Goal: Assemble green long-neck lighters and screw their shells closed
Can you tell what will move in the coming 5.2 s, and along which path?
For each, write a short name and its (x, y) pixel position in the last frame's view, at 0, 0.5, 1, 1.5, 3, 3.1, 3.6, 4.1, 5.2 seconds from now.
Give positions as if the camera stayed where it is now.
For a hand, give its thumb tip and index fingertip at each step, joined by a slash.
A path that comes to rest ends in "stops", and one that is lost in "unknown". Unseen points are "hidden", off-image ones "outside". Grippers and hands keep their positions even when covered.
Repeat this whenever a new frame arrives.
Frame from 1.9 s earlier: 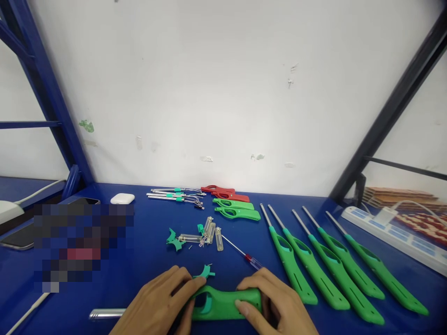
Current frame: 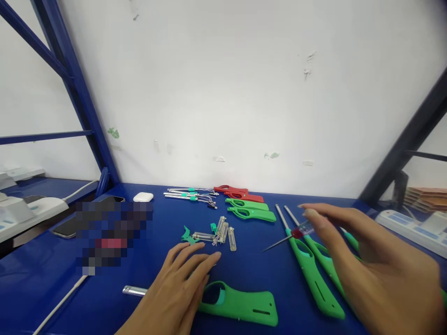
green long-neck lighter: (221, 301) (221, 301) (221, 301) (221, 301) (221, 301) (221, 301) (221, 301) (204, 297) (206, 299)
red and blue handled screwdriver: (295, 234) (298, 244) (282, 240) (260, 242) (267, 234) (270, 238) (294, 265) (302, 287) (301, 283)
tiny screw: hidden hidden (217, 236) (216, 246) (220, 239) (223, 245) (250, 276) hidden hidden
left hand: (197, 276)/(224, 255) (207, 257)/(211, 266) (211, 238)/(220, 242) (221, 234)/(218, 243) (228, 239)/(226, 243) (232, 245)/(229, 252) (251, 276)/(258, 263) (270, 306)/(282, 301) (276, 292)/(281, 297)
right hand: (313, 220)/(307, 213) (313, 225)/(303, 221) (295, 224)/(291, 227) (273, 230)/(276, 236) (285, 223)/(286, 230) (287, 224)/(286, 229) (303, 252)/(293, 247) (299, 276)/(275, 255) (299, 271)/(273, 250)

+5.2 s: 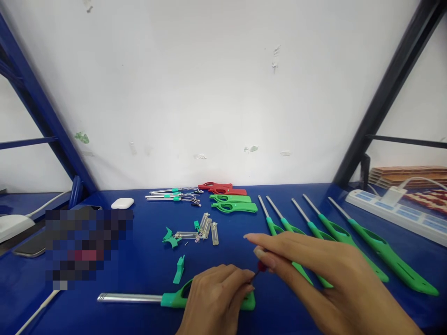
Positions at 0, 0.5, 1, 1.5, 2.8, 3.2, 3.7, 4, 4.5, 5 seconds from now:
green long-neck lighter: (184, 297) (189, 292) (190, 290) (187, 294) (172, 295) stops
red and blue handled screwdriver: (261, 267) (265, 267) (262, 269) (258, 274) (232, 250) (232, 245) (233, 245) (230, 249) stops
left hand: (250, 279)/(256, 283) (251, 286)/(261, 285) (246, 290)/(259, 292) (247, 314)/(249, 294) (223, 284)/(235, 271) stops
right hand: (261, 256)/(238, 240) (267, 253)/(242, 232) (263, 253)/(240, 236) (250, 260)/(231, 244) (229, 236)/(218, 236) (233, 231)/(216, 227) (230, 234)/(217, 227) (232, 237)/(214, 231) (232, 240)/(218, 237) (234, 240)/(215, 232)

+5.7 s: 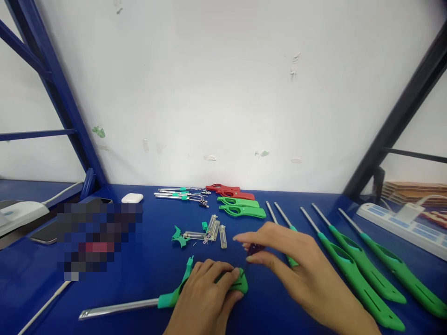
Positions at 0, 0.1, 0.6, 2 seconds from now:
right hand: (250, 249)/(232, 243) (247, 250)/(236, 251) (251, 248)/(243, 258) (250, 240)/(257, 246)

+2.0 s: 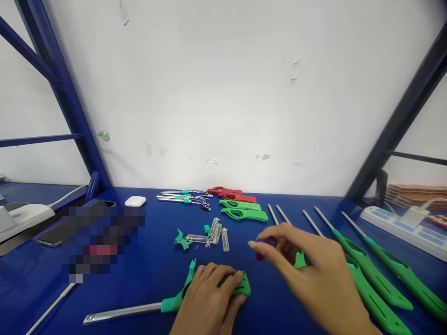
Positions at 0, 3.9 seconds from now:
green long-neck lighter: (182, 299) (233, 249)
right hand: (253, 242)/(260, 249) (225, 253)/(230, 258)

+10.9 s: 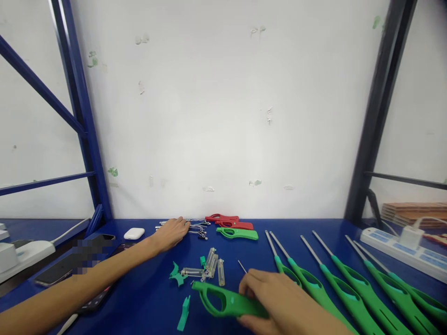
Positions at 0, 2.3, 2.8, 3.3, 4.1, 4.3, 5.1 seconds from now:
green lighter shell cover half: (229, 301) (250, 267) stops
green lighter shell base half: (229, 306) hidden hidden outside outside stops
metal neck tube with teal collar and wires: (183, 231) outside outside outside outside outside outside
left hand: (187, 237)/(190, 228) outside/(192, 333) outside outside outside outside (186, 329)/(198, 324)

